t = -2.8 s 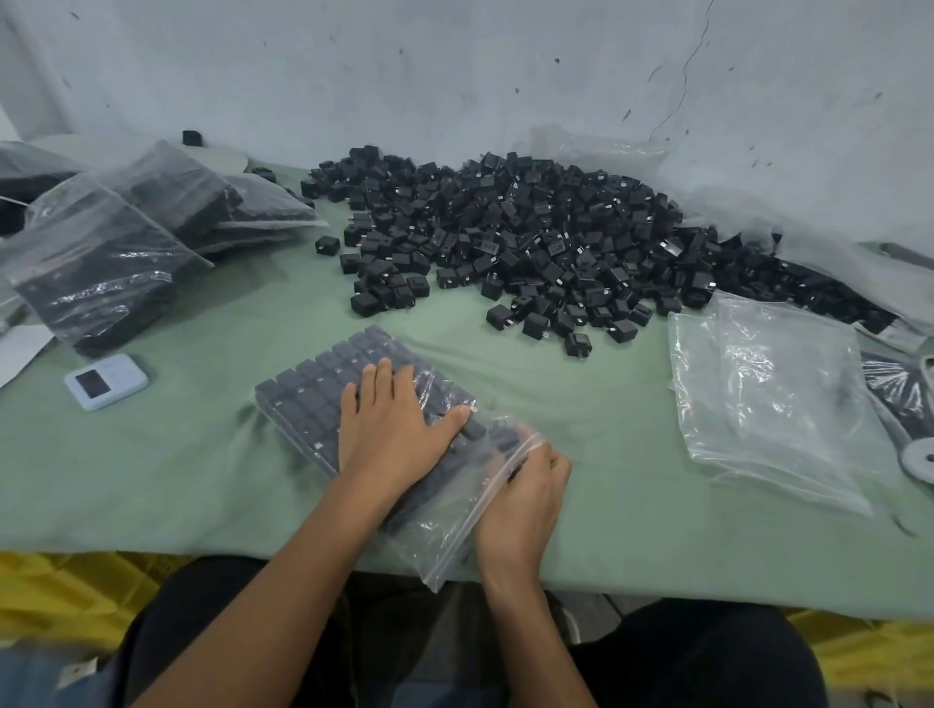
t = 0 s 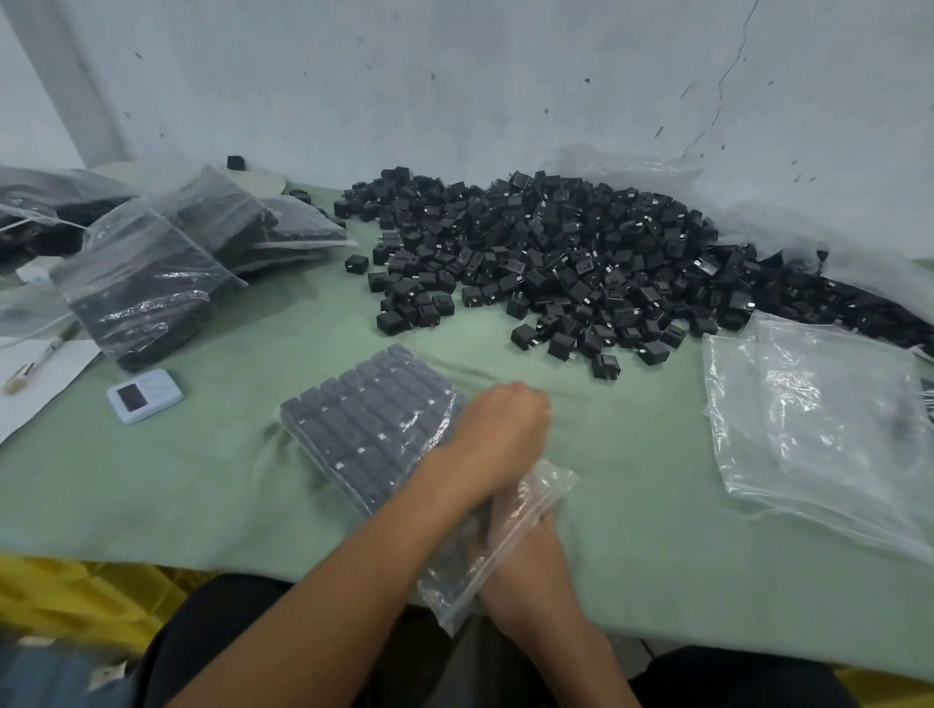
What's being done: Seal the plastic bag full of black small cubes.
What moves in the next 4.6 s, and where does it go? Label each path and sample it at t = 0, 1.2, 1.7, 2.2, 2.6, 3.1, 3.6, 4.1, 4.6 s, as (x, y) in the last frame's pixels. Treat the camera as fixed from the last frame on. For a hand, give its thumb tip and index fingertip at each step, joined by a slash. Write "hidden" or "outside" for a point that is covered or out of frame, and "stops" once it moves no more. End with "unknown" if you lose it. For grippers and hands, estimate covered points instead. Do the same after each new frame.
small black cube: (606, 368) (606, 368) (604, 379) (498, 567) (450, 565) (437, 568) (426, 571) (424, 572) (408, 576)
left hand: (533, 410)/(533, 416) (499, 415)/(477, 376) (479, 681)/outside (474, 580)/(469, 579) (463, 619)/(444, 609) (437, 597)/(452, 634) (435, 610)/(453, 659) (433, 616)/(441, 668) (427, 622)/(437, 656)
right hand: (470, 508)/(479, 460) (559, 536)/(529, 521) (596, 385)/(600, 370) (504, 590)/(489, 545) (469, 568)/(446, 538) (460, 582)/(437, 545) (420, 591)/(426, 552) stops

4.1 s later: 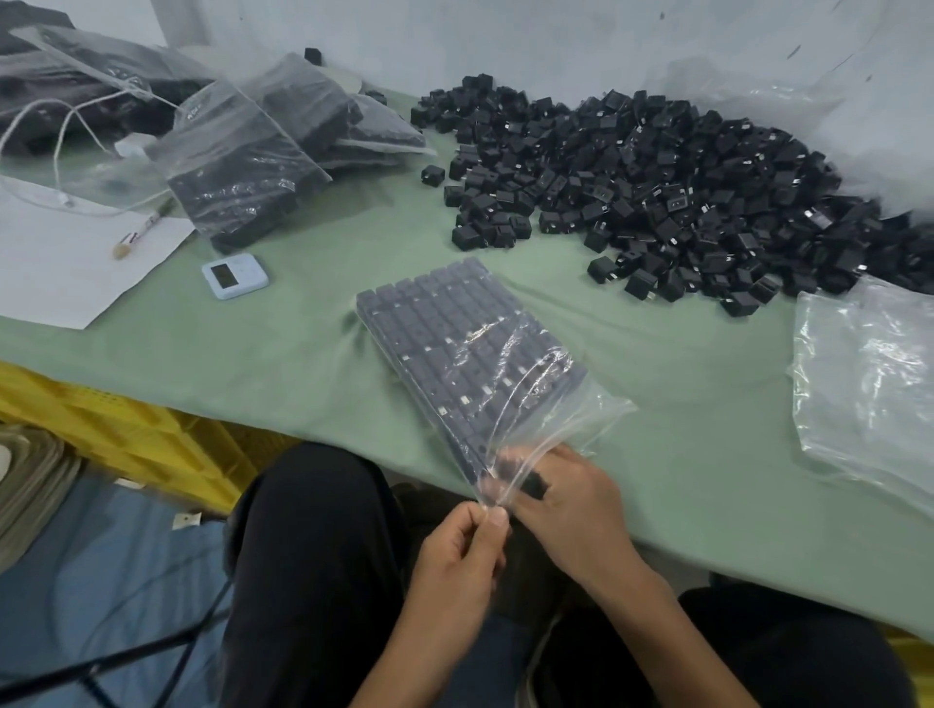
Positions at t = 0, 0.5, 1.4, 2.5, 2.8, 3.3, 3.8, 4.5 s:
small black cube: (641, 285) (641, 285) (641, 285) (641, 285) (641, 281) (658, 289) (625, 512) (527, 469)
left hand: (497, 509)/(501, 552) (490, 513)/(499, 542) (489, 521)/(489, 546) (474, 440)/(477, 427) (476, 435)/(473, 424) (535, 531)/(477, 467) (492, 490)/(493, 465) (489, 483)/(498, 457)
right hand: (482, 480)/(494, 457) (488, 484)/(490, 457) (473, 479)/(489, 462) (527, 511)/(495, 501) (643, 288)/(634, 262) (651, 301)/(654, 280) (644, 507)/(613, 482) (499, 474)/(501, 435)

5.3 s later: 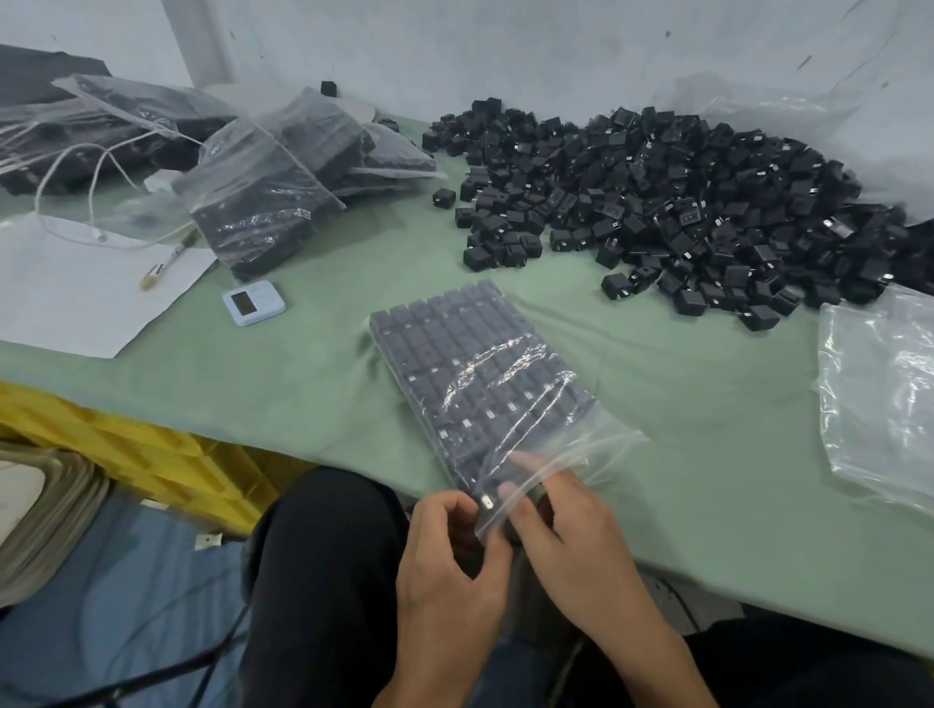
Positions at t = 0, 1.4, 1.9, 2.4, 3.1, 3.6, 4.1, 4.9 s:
clear zip bag of black cubes: (493, 397) (486, 403) (486, 401) (482, 397) (476, 359) stops
small black cube: (511, 485) (483, 484) (480, 485) (478, 481) (487, 432) (485, 433) hidden hidden
small black cube: (616, 286) (616, 286) (616, 286) (616, 286) (616, 286) (616, 286) (616, 286) (605, 466)
left hand: (507, 529)/(483, 517) (473, 558)/(461, 553) (479, 545)/(467, 525) (473, 535)/(469, 518) (483, 476)/(470, 469) (489, 485)/(483, 427) (491, 484)/(488, 431) (493, 477)/(472, 411)
right hand: (504, 492)/(504, 455) (475, 519)/(488, 460) (490, 503)/(486, 458) (489, 501)/(484, 457) (500, 452)/(483, 415) (502, 448)/(485, 419) (625, 315)/(606, 299) (604, 496)/(594, 452)

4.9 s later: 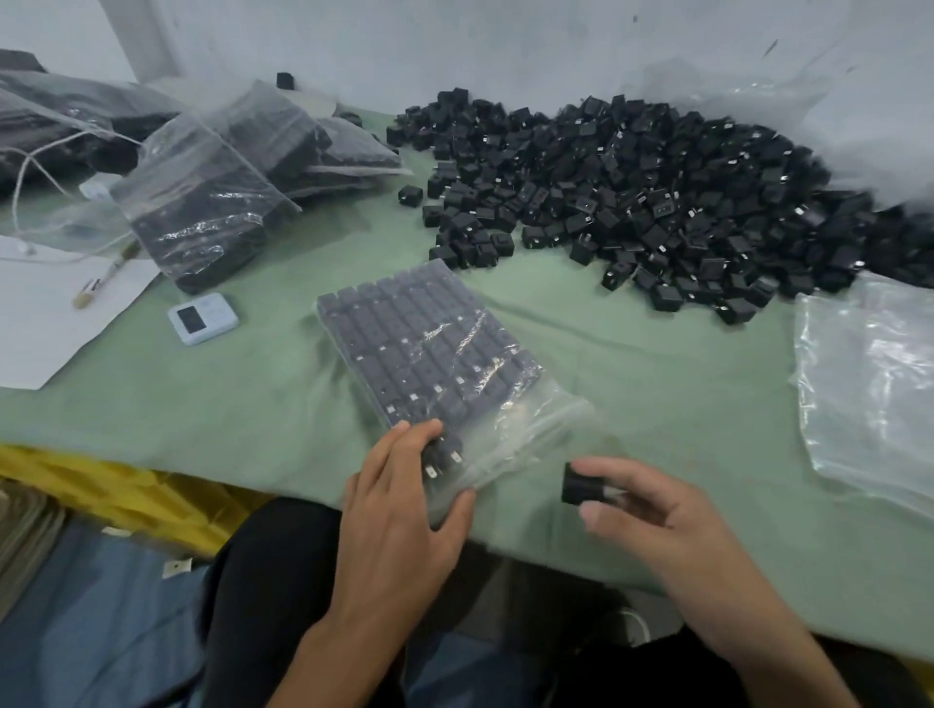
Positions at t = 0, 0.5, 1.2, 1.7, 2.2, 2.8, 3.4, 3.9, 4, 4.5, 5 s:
small black cube: (584, 486) (518, 451) (487, 442) (480, 432) (462, 427) (460, 426) hidden hidden hidden hidden hidden
small black cube: (665, 298) (665, 298) (665, 298) (665, 298) (665, 298) (665, 298) (665, 298) (663, 292) (662, 290) (696, 327) (598, 483)
left hand: (468, 499)/(441, 430) (467, 481)/(445, 440) (458, 493)/(450, 447) (455, 501)/(452, 447) (445, 501)/(443, 442) (454, 486)/(446, 447) (473, 464)/(449, 459) (476, 458)/(462, 441) (478, 454)/(462, 438) (469, 478)/(464, 445) (464, 470)/(459, 440)
right hand: (584, 520)/(572, 472) (479, 457)/(483, 434) (484, 461)/(464, 416) (474, 428)/(487, 426) (473, 434)/(467, 413) (477, 451)/(469, 416) (502, 463)/(473, 451) (666, 298)/(659, 282) (656, 299)/(665, 280) (694, 334)/(699, 326) (592, 492)/(583, 462)

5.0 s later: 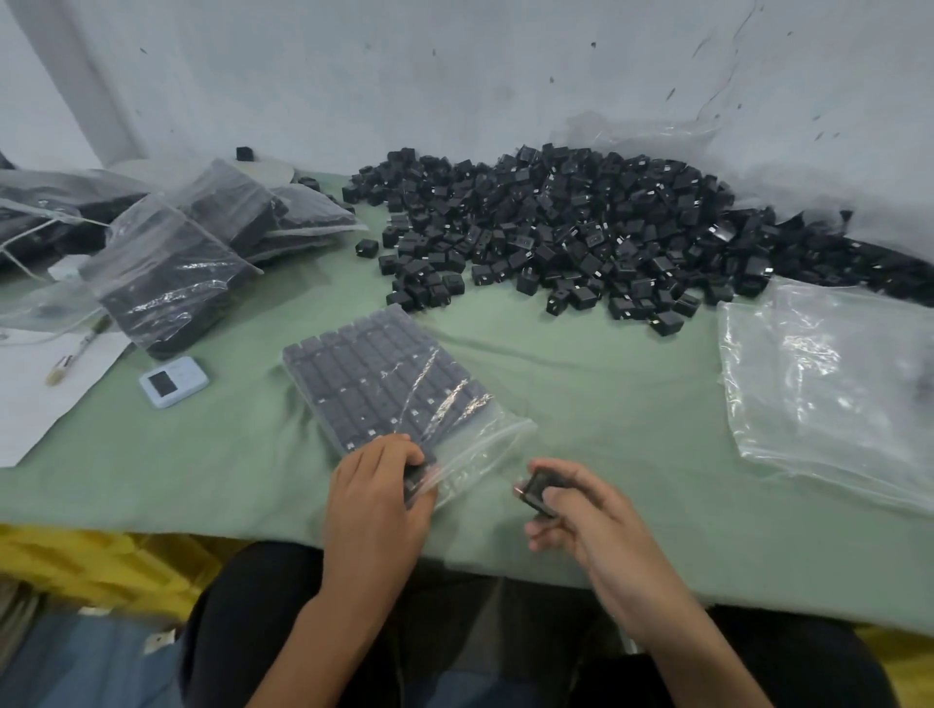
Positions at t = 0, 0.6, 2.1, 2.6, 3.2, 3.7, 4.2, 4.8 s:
small black cube: (546, 491) (482, 460) (455, 463) (464, 459) hidden hidden hidden hidden
small black cube: (556, 302) (556, 302) (556, 302) (556, 302) (556, 302) (556, 301) (578, 319) (473, 454)
left hand: (428, 495)/(419, 467) (430, 489)/(418, 466) (433, 480)/(419, 447) (425, 490)/(423, 443) (434, 469)/(433, 449) (447, 488)/(442, 451) (440, 476)/(439, 443) (439, 468)/(436, 441)
right hand: (542, 499)/(531, 473) (456, 460)/(454, 451) (451, 472)/(453, 456) (448, 467)/(448, 455) (475, 488)/(431, 468) (553, 311)/(552, 290) (583, 327)/(587, 303) (465, 462)/(462, 443)

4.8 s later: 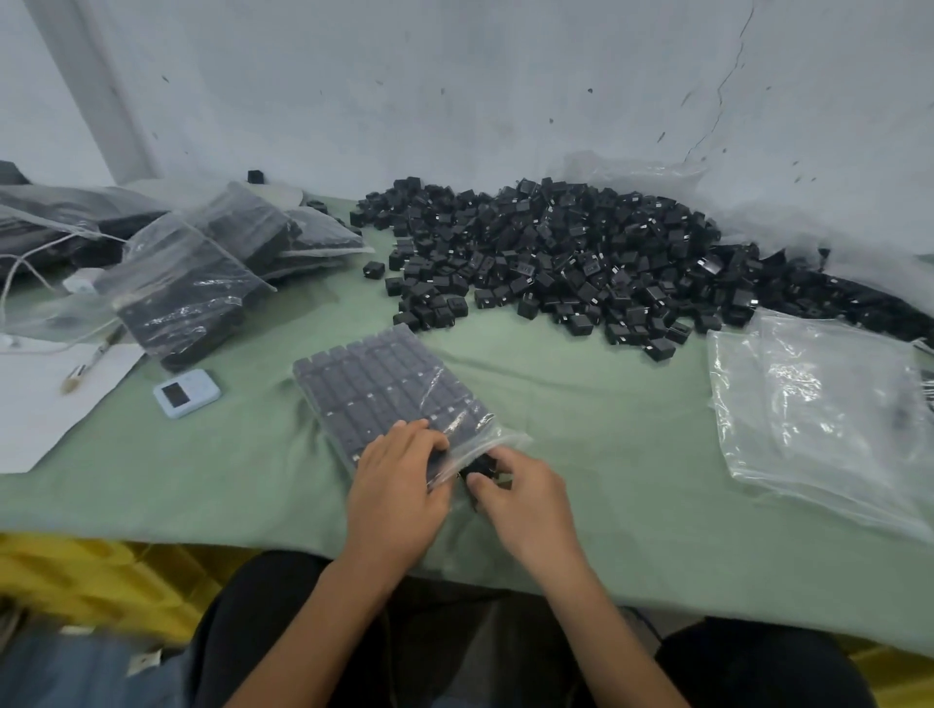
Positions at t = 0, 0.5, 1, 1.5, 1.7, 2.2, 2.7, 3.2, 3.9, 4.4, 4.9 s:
small black cube: (617, 334) (617, 334) (617, 334) (617, 334) (616, 330) (612, 359) (488, 468) (487, 449) (483, 451) (489, 450) hidden
left hand: (445, 481)/(443, 455) (449, 470)/(444, 440) (455, 456)/(453, 424) (459, 465)/(450, 449) (462, 458)/(451, 446) (461, 457)/(450, 445) (456, 459)/(457, 421) (461, 453)/(456, 424) (470, 445)/(461, 424) (487, 431)/(472, 414) (486, 434)/(476, 405)
right hand: (471, 476)/(468, 457) (474, 464)/(463, 454) (479, 469)/(468, 462) (598, 368)/(576, 361) (611, 343)/(613, 328) (618, 352)/(606, 350) (497, 475)/(469, 454) (494, 459)/(478, 437) (495, 447)/(489, 439) (493, 453)/(476, 439) (518, 441)/(528, 447)

